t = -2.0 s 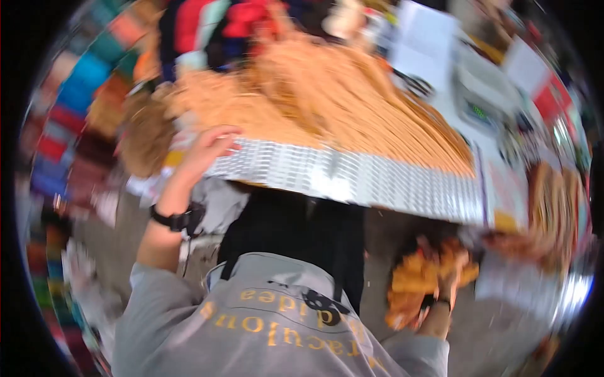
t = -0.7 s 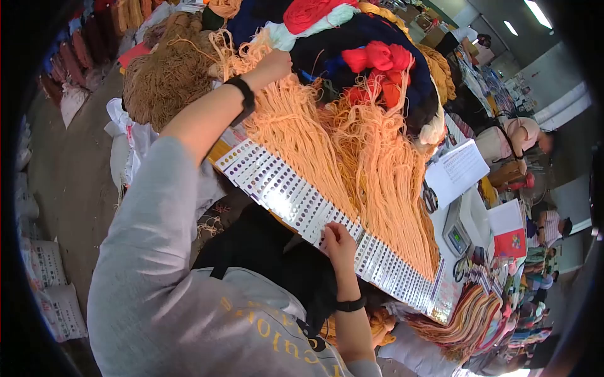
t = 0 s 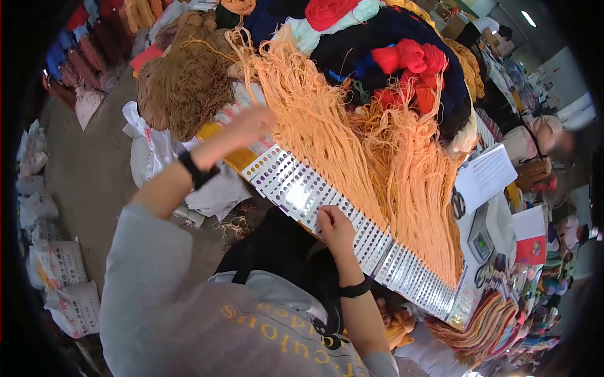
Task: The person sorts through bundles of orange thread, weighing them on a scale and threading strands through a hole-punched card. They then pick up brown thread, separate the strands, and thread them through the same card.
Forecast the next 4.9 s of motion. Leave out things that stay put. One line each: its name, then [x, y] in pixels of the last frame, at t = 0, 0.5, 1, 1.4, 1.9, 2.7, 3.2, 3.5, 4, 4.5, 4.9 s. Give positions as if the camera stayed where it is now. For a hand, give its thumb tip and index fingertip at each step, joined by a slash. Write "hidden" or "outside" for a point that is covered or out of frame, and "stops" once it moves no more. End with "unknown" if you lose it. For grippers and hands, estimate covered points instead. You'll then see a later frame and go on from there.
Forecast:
knotted brown thread skein: hidden hidden hidden [192, 26] [197, 27] [127, 74] [256, 226] [256, 262] [447, 343] [495, 293] [469, 292]
brown thread skein: [184, 83] [184, 83] [184, 83] [184, 83] [184, 83] [184, 83] [184, 83] [184, 83] [184, 83] [184, 64] [157, 43]
white hole-punched card: [264, 164] [280, 172] [270, 166] stops
left hand: [269, 126]/[272, 117] [272, 183]/[280, 167] [253, 74]/[249, 69] [294, 70]/[282, 69] [223, 23]/[217, 20] [112, 86]/[110, 79] [223, 240]/[227, 224] [253, 277]/[253, 241] [214, 64]/[211, 57] [200, 55]/[202, 42] [139, 25]/[146, 10]
right hand: [322, 214]/[324, 211] [304, 213]/[305, 208] [284, 195]/[288, 188] [282, 197]/[285, 191] [281, 196]/[284, 190] [292, 191]/[292, 184] [264, 226]/[284, 199] [264, 274]/[281, 234] [480, 322]/[502, 308] [491, 299]/[506, 289] [479, 276]/[486, 273]

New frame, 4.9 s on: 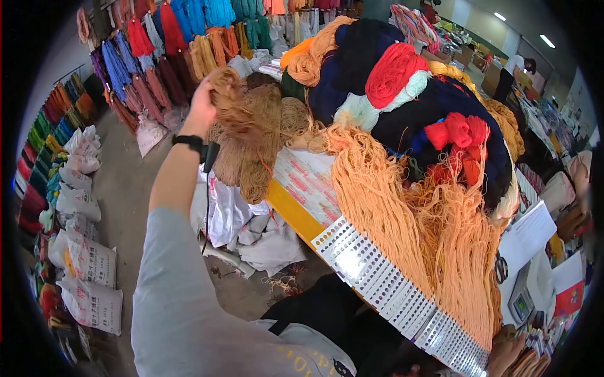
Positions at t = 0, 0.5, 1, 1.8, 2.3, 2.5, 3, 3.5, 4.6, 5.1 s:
brown thread skein: [234, 106] [347, 321] [339, 368] [314, 365] [319, 370] [347, 361] [370, 346] [375, 370] [363, 360] [353, 373]
left hand: [217, 83]/[222, 69] [303, 335]/[325, 336] [276, 174]/[280, 168] [257, 288]/[263, 289] [308, 182]/[314, 173] [352, 199]/[356, 195] [365, 336]/[384, 313] [358, 344]/[397, 334] [333, 341]/[351, 336] [320, 324]/[325, 327]
right hand: [513, 334]/[521, 331] [340, 300]/[343, 279] [361, 355]/[335, 334] [340, 352]/[322, 339] [335, 362]/[323, 344] [355, 348]/[339, 332] [375, 336]/[386, 323] [372, 350]/[386, 335] [368, 335]/[373, 327] [347, 374]/[355, 363]

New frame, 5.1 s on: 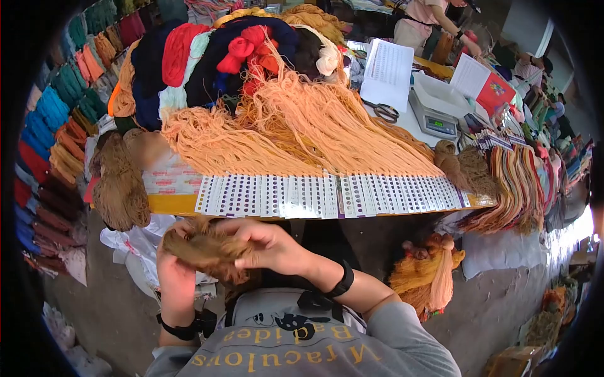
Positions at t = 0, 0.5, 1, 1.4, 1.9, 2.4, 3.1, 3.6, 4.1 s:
brown thread skein: [208, 250] [167, 255] [137, 264] [96, 263] [147, 256] [215, 244] [198, 236] stops
left hand: [178, 236]/[187, 238] [95, 247]/[101, 244] [94, 233]/[110, 218] [46, 251]/[51, 219] [146, 235]/[156, 220] [218, 224]/[247, 220] [206, 217]/[226, 216] [199, 212]/[220, 211] [199, 211]/[221, 207]
right hand: [237, 267]/[235, 252] [252, 238]/[245, 223] [256, 234]/[250, 232] [253, 227]/[249, 229] [252, 234]/[249, 235] [239, 241]/[239, 241] [242, 234]/[243, 242] [248, 225]/[247, 234] [245, 229]/[244, 238]

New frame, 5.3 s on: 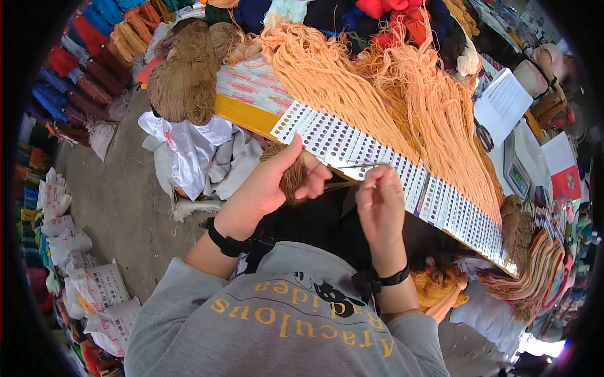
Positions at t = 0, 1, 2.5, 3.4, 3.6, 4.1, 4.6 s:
brown thread skein: [288, 172] [273, 181] [260, 114] [262, 110] [257, 110] [255, 99] [220, 95]
thin bunch of brown strands: [361, 170] [325, 182] [369, 116] [372, 118] [369, 119] [353, 114] [259, 72]
left hand: [294, 139]/[325, 166] [270, 139]/[309, 145] [280, 93]/[287, 102] [288, 100]/[288, 105] [282, 93]/[283, 101] [281, 85]/[288, 88] [218, 47]/[224, 48]
right hand: [391, 170]/[373, 179] [334, 181]/[324, 186] [304, 103]/[302, 107] [301, 107]/[308, 104] [300, 107]/[307, 105] [300, 102]/[299, 106] [301, 104]/[302, 110]

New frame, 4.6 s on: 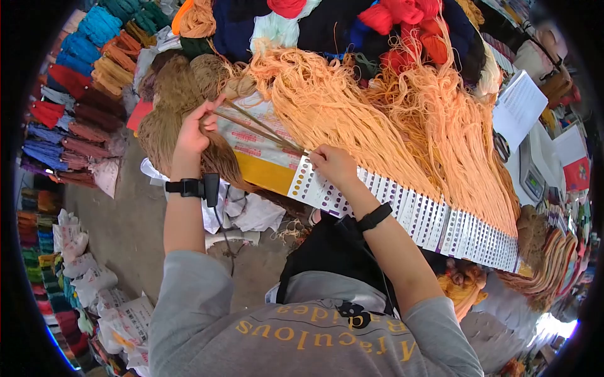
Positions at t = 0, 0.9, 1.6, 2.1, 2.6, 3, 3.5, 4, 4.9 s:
brown thread skein: [222, 160] [268, 187] [241, 185] [243, 186] [243, 184] [243, 186] [244, 189] [244, 191] [249, 196]
thin bunch of brown strands: hidden hidden [286, 185] [290, 188] [291, 194] [293, 203] [292, 195] [288, 199] [280, 212]
white hole-punched card: [303, 177] [273, 196] stops
left hand: [204, 102]/[211, 102] [260, 155]/[293, 156] [242, 158]/[271, 150] [241, 160]/[271, 151] [240, 161]/[272, 151] [241, 161]/[273, 151] [240, 162]/[273, 155] [239, 163]/[272, 156] [248, 167]/[284, 176]
right hand: [314, 156]/[315, 160] [293, 174]/[289, 179] [306, 180]/[301, 194] [310, 179]/[305, 193] [307, 186]/[303, 196] [309, 187]/[305, 197] [301, 193]/[298, 204] [297, 202]/[293, 211] [289, 219]/[290, 234]

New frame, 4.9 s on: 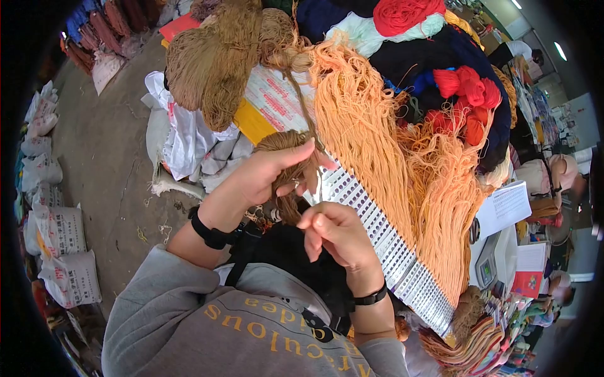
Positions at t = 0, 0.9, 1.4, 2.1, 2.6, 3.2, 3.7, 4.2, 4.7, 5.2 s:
brown thread skein: [287, 165] [286, 171] [246, 177] [197, 141] [302, 159] [301, 150] [293, 141] [309, 153] [254, 102] [241, 48]
thin bunch of brown strands: [315, 196] [334, 171] [414, 203] [429, 247] [393, 232] [393, 232] [391, 229] [377, 219] [307, 104] [312, 106]
left hand: [306, 138]/[329, 166] [310, 138]/[330, 152] [195, 130]/[194, 134] [276, 129]/[290, 134] [331, 166]/[329, 167] [331, 158]/[332, 162] [326, 144]/[323, 151] [336, 166]/[331, 168] [286, 48]/[283, 55] outside
right hand: [324, 208]/[312, 222] [337, 180]/[328, 176] [514, 216]/[507, 203] [412, 200]/[417, 188] [343, 165]/[341, 164] [338, 165]/[339, 168] [336, 166]/[340, 166] [339, 164]/[336, 164] [323, 165]/[341, 164] [323, 164]/[340, 165]

